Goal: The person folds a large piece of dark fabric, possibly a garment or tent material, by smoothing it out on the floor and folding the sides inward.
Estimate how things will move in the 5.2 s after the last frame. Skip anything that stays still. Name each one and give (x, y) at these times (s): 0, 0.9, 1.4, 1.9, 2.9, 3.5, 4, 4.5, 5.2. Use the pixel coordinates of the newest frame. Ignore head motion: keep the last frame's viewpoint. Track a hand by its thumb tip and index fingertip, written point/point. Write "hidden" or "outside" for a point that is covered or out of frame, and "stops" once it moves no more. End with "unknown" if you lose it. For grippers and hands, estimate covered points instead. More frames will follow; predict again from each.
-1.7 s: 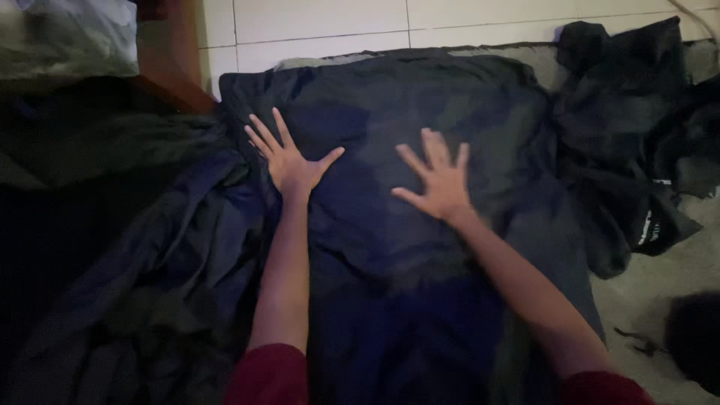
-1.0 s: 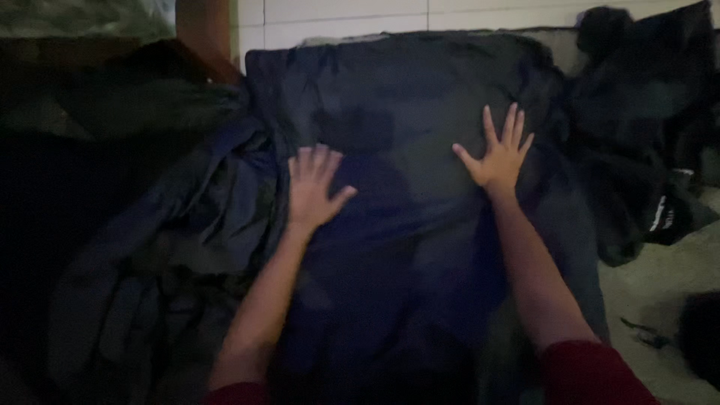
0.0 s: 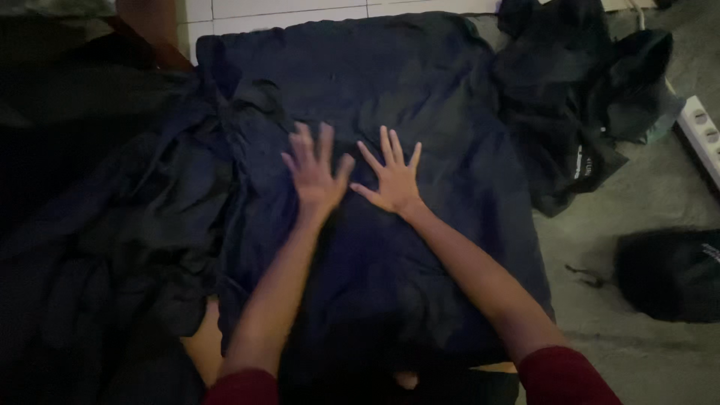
dark navy sleeping bag fabric: (369, 182) (369, 182) (369, 182) (369, 182) (369, 182) (377, 196) (375, 203) (369, 203) (370, 197)
left hand: (350, 164)/(326, 131) (330, 197)/(305, 162) (301, 203)/(288, 174) (278, 233)/(268, 207) (251, 333)/(210, 317) (257, 344)/(248, 322) (229, 346)/(221, 341) (204, 334)/(198, 316) (234, 388)/(259, 347)
right hand: (350, 191)/(359, 144) (391, 186)/(401, 144) (439, 185)/(452, 150) (443, 221)/(449, 189) (476, 282)/(486, 251) (500, 287)/(537, 261) (527, 301)/(534, 255) (486, 363)/(466, 309) (497, 313)/(482, 301)

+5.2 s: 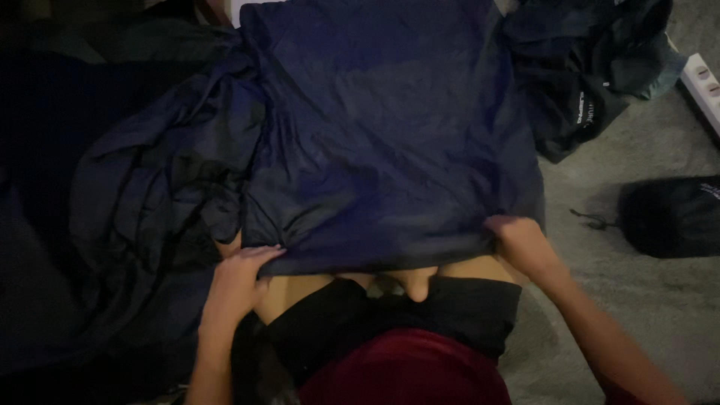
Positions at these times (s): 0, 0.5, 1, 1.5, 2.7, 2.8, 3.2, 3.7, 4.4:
dark navy sleeping bag fabric: (386, 137) (387, 155) (390, 158) (380, 62) (382, 73) (382, 73) (382, 73) (382, 73) (378, 78)
left hand: (264, 285)/(286, 254) (238, 297)/(249, 300) (240, 310)/(242, 296) outside (317, 126)/(306, 105) (325, 123)/(310, 100) (307, 123)/(281, 96) (287, 117)/(279, 102) (270, 143)/(256, 139)
right hand: (499, 245)/(486, 234) (529, 269)/(510, 251) (575, 257)/(543, 249) outside (436, 105)/(453, 74) (403, 123)/(413, 86) (429, 109)/(447, 79) (440, 105)/(455, 81) (451, 126)/(475, 114)

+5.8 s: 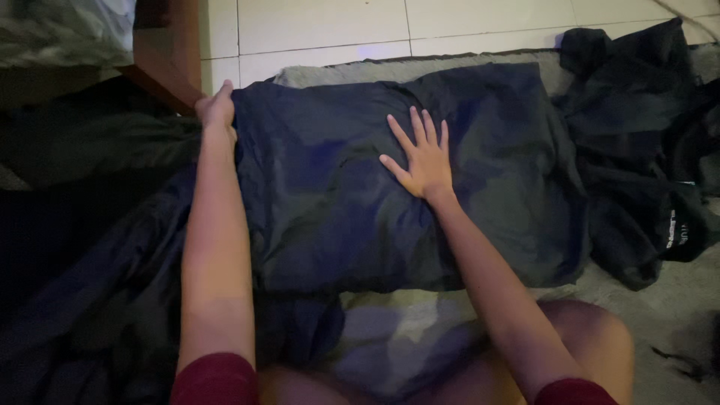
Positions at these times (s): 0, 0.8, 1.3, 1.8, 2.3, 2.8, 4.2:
left hand: (240, 72)/(224, 101) (327, 157)/(292, 122) (327, 166)/(290, 129) (329, 169)/(291, 128) (335, 261)/(298, 227) (335, 269)/(301, 241) (415, 307)/(410, 253)
right hand: (376, 163)/(384, 119) (381, 165)/(389, 118) (474, 165)/(491, 125) (513, 198)/(533, 162) (500, 234)/(518, 200) (477, 252)/(490, 215) (518, 246)/(566, 277)

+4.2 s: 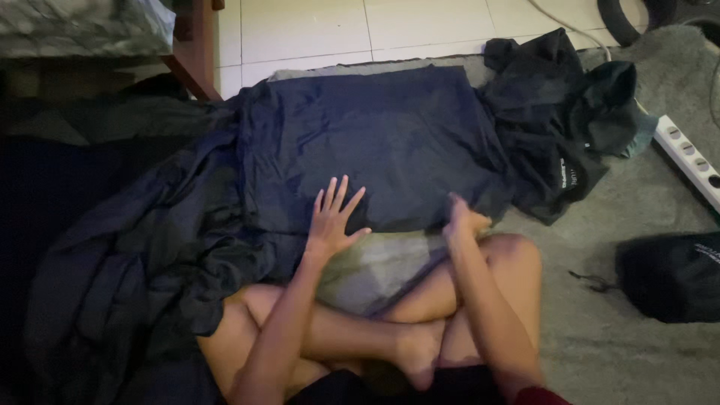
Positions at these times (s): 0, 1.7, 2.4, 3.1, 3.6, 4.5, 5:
dark navy sleeping bag fabric: (369, 152) (354, 155) (360, 153) (361, 159) (359, 149) stops
left hand: (372, 234)/(365, 189) (324, 225)/(341, 226) (352, 210)/(328, 220) (337, 85)/(333, 92) (335, 138)/(297, 141) (343, 95)/(304, 92) (335, 102)/(327, 83)
right hand: (452, 192)/(494, 218) (350, 225)/(339, 221) (386, 246)/(352, 200) (371, 235)/(345, 196) (354, 242)/(337, 197) (344, 268)/(319, 233) (373, 194)/(375, 164)

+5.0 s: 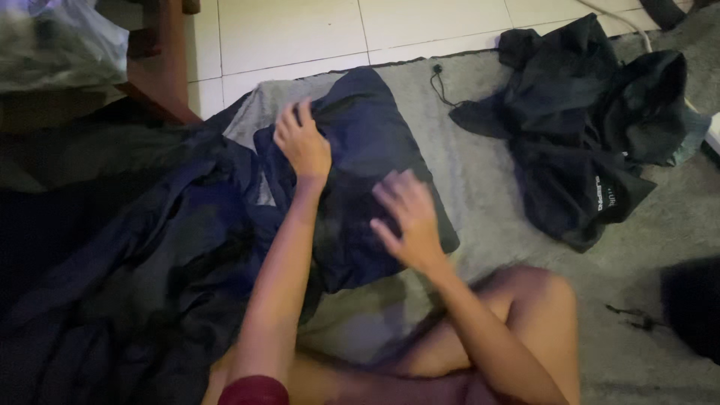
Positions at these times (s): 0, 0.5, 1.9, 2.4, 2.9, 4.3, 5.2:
left hand: (323, 124)/(312, 103) (374, 105)/(351, 93) (365, 222)/(324, 172) (369, 224)/(324, 169) (366, 225)/(327, 170) (330, 240)/(304, 212) (315, 225)/(293, 206)
right hand: (371, 234)/(372, 199) (365, 236)/(379, 187) (340, 184)/(344, 128) (332, 178)/(336, 124) (395, 229)/(397, 187) (380, 248)/(389, 204) (369, 247)/(351, 234)

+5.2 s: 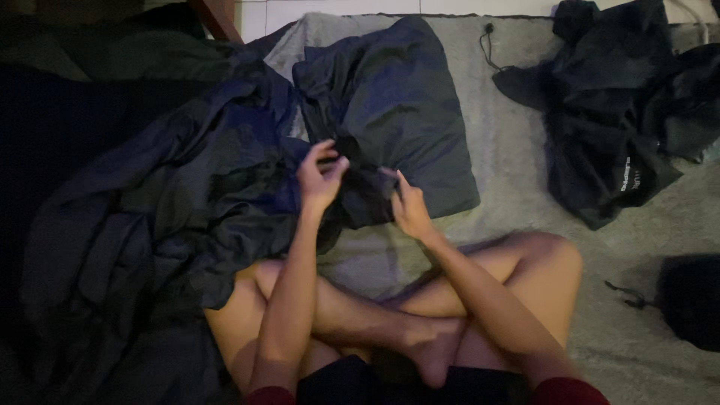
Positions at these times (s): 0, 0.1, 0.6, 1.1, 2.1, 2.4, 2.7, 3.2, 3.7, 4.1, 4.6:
dark navy sleeping bag fabric: (389, 124) (388, 129) (389, 123) (390, 125) (417, 121) (417, 119) (390, 124) (414, 122) (405, 122) stops
left hand: (348, 164)/(328, 143) (327, 152)/(308, 142) (376, 183)/(379, 174) (357, 169)/(317, 145) (344, 128)/(314, 111) (380, 186)/(348, 160) (426, 242)/(434, 230) (358, 169)/(371, 147) (417, 187)/(435, 167) (442, 201)/(448, 182) (454, 209)/(453, 174)
right hand: (395, 195)/(379, 180) (406, 183)/(391, 180) (373, 210)/(381, 173) (368, 243)/(357, 190) (494, 177)/(492, 185) (472, 145)/(508, 136) (448, 94)/(465, 48) (413, 185)/(430, 152) (467, 140)/(473, 130) (438, 55)/(471, 55) (469, 30)/(502, 17)

